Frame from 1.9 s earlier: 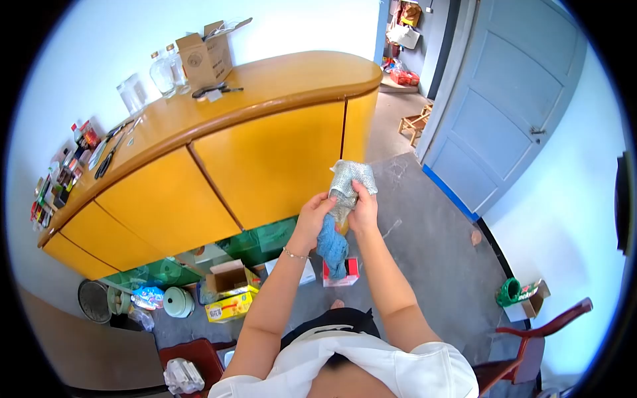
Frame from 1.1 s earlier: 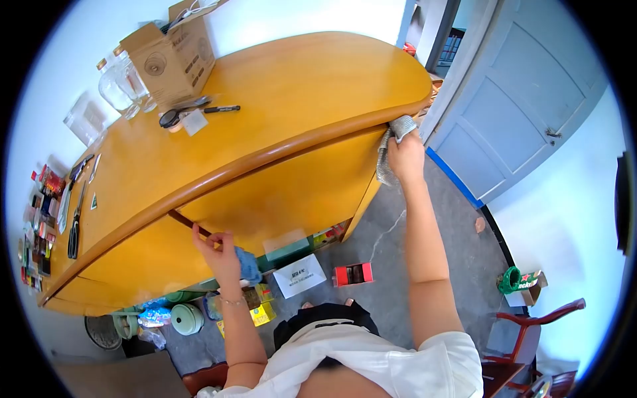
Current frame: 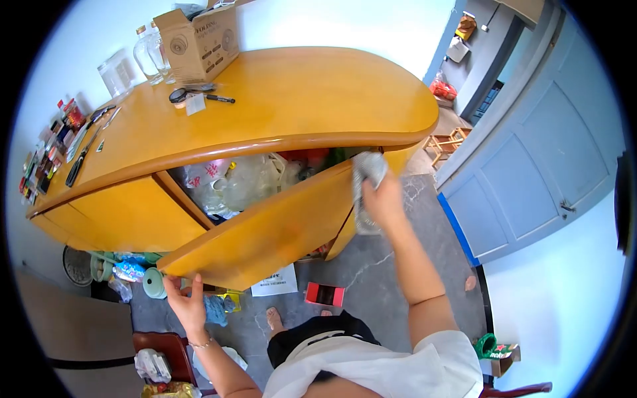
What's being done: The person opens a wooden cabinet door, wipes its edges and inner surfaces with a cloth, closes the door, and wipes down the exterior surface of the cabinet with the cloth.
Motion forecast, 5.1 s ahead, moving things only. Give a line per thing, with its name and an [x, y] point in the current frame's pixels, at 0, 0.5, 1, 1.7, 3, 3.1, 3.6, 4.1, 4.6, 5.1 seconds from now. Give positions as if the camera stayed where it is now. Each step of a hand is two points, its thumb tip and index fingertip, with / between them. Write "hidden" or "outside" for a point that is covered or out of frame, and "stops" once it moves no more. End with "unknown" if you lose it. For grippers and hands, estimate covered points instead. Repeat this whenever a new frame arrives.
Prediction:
silver-grey mesh cloth: [365, 181] [363, 183] [374, 175] [358, 184] [183, 281] [219, 260] [214, 281] [169, 296] [193, 288] [177, 256]
fluffy blue cloth: [215, 310] [230, 321] [224, 323] [217, 325] [205, 322] [206, 323] [209, 336] [189, 330] [174, 317] [164, 288]
yellow wooden cabinet door: [271, 229] [278, 237] [275, 236] [268, 240] [271, 241] [280, 239] [270, 256] [233, 269] [238, 265] [224, 242]
left hand: [196, 277]/[180, 268] [204, 285]/[184, 275] [202, 288]/[183, 275] [198, 289]/[186, 278] [196, 288]/[179, 272] [197, 290]/[182, 273] [203, 303]/[185, 283] [193, 304]/[185, 277] [175, 292]/[183, 269] [166, 263]/[174, 236]
right hand: [367, 178]/[368, 161] [371, 176]/[369, 160] [376, 173]/[375, 171] [355, 183]/[360, 179] [200, 287]/[199, 281] [225, 266]/[229, 265] [216, 286]/[213, 274] [174, 302]/[164, 290] [185, 282]/[180, 269] [171, 249]/[170, 236]

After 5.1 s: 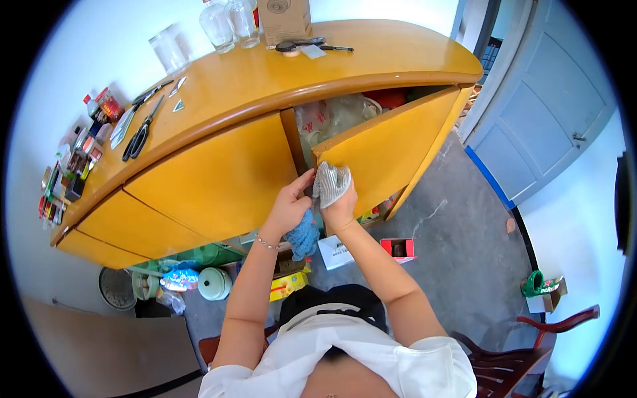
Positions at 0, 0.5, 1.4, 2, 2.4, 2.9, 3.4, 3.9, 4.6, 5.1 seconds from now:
silver-grey mesh cloth: [331, 183] [314, 164] [317, 178] [312, 164] [308, 155] [306, 137] [307, 136] [305, 120] [315, 130] [319, 144]
fluffy blue cloth: [304, 235] [282, 211] [283, 211] [282, 208] [283, 202] [290, 205] [296, 199] [297, 184] [292, 185] [295, 194]
yellow wooden cabinet door: [386, 154] [375, 144] [373, 144] [372, 143] [371, 135] [363, 135] stops
left hand: [308, 201]/[315, 170] [294, 184]/[307, 155] [288, 180]/[306, 160] [288, 185]/[307, 167] [289, 172]/[303, 150] [301, 162]/[300, 152] [302, 144]/[302, 159] [300, 131]/[304, 149] [301, 136]/[301, 151] [306, 162]/[305, 168]
right hand: [320, 179]/[323, 161] [310, 161]/[315, 141] [304, 179]/[309, 166] [304, 166]/[307, 150] [302, 154]/[305, 140] [301, 144]/[303, 132] [300, 140]/[302, 132] [299, 132]/[301, 122] [305, 132]/[308, 126] [327, 132]/[333, 129]

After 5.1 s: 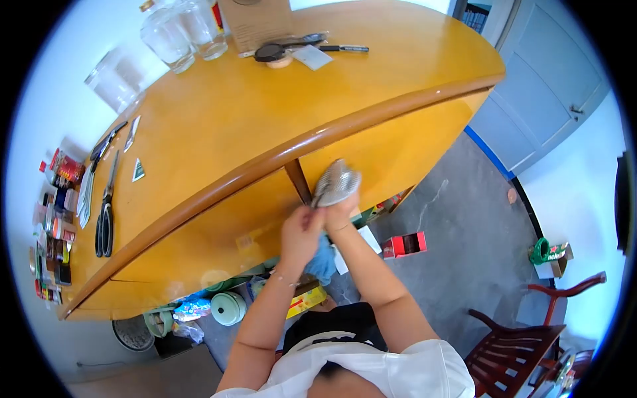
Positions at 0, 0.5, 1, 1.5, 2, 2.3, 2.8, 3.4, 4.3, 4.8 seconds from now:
silver-grey mesh cloth: [336, 184] [385, 158] [345, 175] [416, 145] [364, 200] [349, 209] [369, 159] [355, 166] [355, 199] [352, 202]
fluffy blue cloth: [321, 260] [304, 261] [197, 131] stops
white box with black lettering: [364, 245] [364, 245] [364, 245] [364, 245] [364, 245] [364, 245] [364, 245] [364, 245] [358, 256] [375, 272]
left hand: [324, 213]/[323, 215] [256, 210]/[277, 217] [156, 71]/[158, 107] [214, 112]/[177, 105] [328, 209]/[318, 207] [338, 235]/[316, 215] [348, 199]/[343, 174] [365, 180]/[356, 161] [359, 208]/[353, 201] [356, 211]/[351, 203]
right hand: [344, 167]/[351, 161] [380, 149]/[389, 142] [340, 166]/[343, 152] [418, 142]/[420, 131] [387, 188]/[379, 201] [382, 192]/[375, 196] [372, 180]/[373, 160] [381, 213]/[383, 202] [356, 260]/[357, 259] [377, 279]/[377, 279]

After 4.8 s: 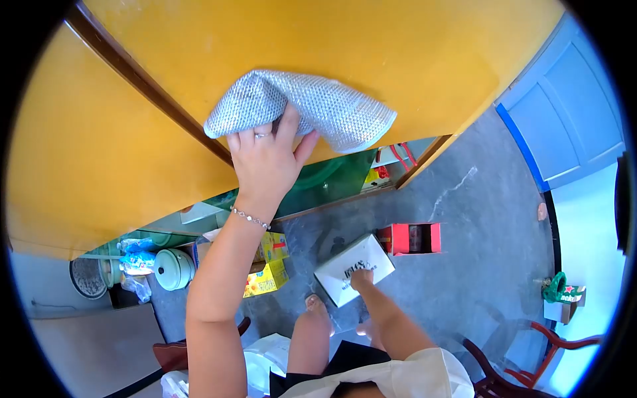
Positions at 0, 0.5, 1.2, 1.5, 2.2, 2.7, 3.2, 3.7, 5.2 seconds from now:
silver-grey mesh cloth: [299, 106] [281, 106] [248, 45] [181, 22] hidden outside hidden outside hidden
white box with black lettering: [354, 270] [384, 288] [443, 304] stops
left hand: [310, 133]/[293, 105] [288, 135]/[267, 105] [260, 95]/[239, 60] [188, 75]/[186, 28] [146, 2]/outside [127, 32]/[137, 2] unknown
right hand: [355, 280]/[356, 279] [389, 291]/[392, 290] [255, 134]/[264, 42] [165, 42]/outside unknown

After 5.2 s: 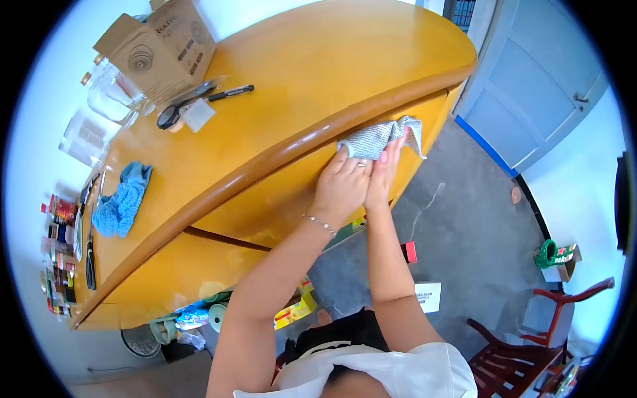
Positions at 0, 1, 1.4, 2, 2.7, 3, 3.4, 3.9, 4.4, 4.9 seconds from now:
silver-grey mesh cloth: [381, 136] [337, 177] [372, 186] [404, 152] [368, 191] [370, 188] [368, 185] [368, 183] [368, 182] [375, 180]
left hand: [365, 172]/[363, 167] [337, 203]/[333, 191] [368, 205]/[369, 190] [394, 185]/[392, 173] [374, 208]/[371, 193] [377, 207]/[372, 189] [376, 209]/[368, 191] [379, 206]/[370, 189] [376, 208]/[369, 192] [378, 205]/[372, 185]
right hand: [384, 152]/[392, 127] [330, 195]/[338, 170] [372, 191]/[380, 175] [402, 165]/[410, 146] [370, 205]/[373, 187] [371, 204]/[374, 182] [371, 202]/[373, 181] [369, 204]/[374, 180] [368, 208]/[374, 183] [377, 190]/[380, 172]

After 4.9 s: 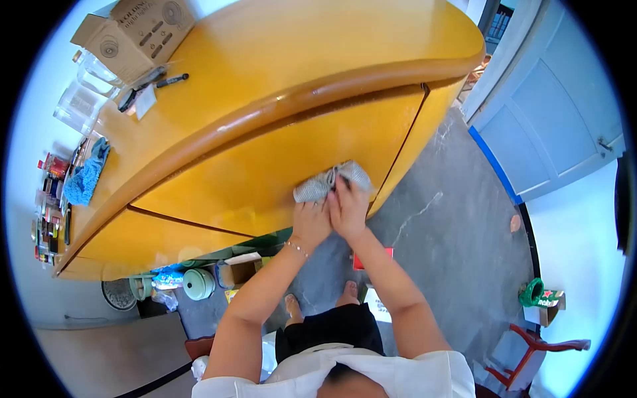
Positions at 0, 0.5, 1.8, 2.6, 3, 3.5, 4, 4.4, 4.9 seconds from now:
silver-grey mesh cloth: [331, 182] [316, 192] [312, 191] [310, 189] [310, 190] [343, 197] [350, 196] [352, 194] [360, 189]
left hand: [334, 210]/[330, 187] [331, 222]/[318, 196] [330, 220]/[321, 191] [327, 217]/[318, 189] [327, 221]/[317, 190] [339, 226]/[346, 204] [354, 222]/[354, 200] [356, 214]/[360, 192] [363, 212]/[366, 187]
right hand: [329, 195]/[337, 176] [332, 176]/[339, 178] [331, 175]/[333, 178] [332, 173]/[334, 175] [332, 173]/[336, 175] [367, 188]/[369, 189] [367, 186]/[370, 185] [373, 180]/[376, 183] [386, 173]/[387, 175]

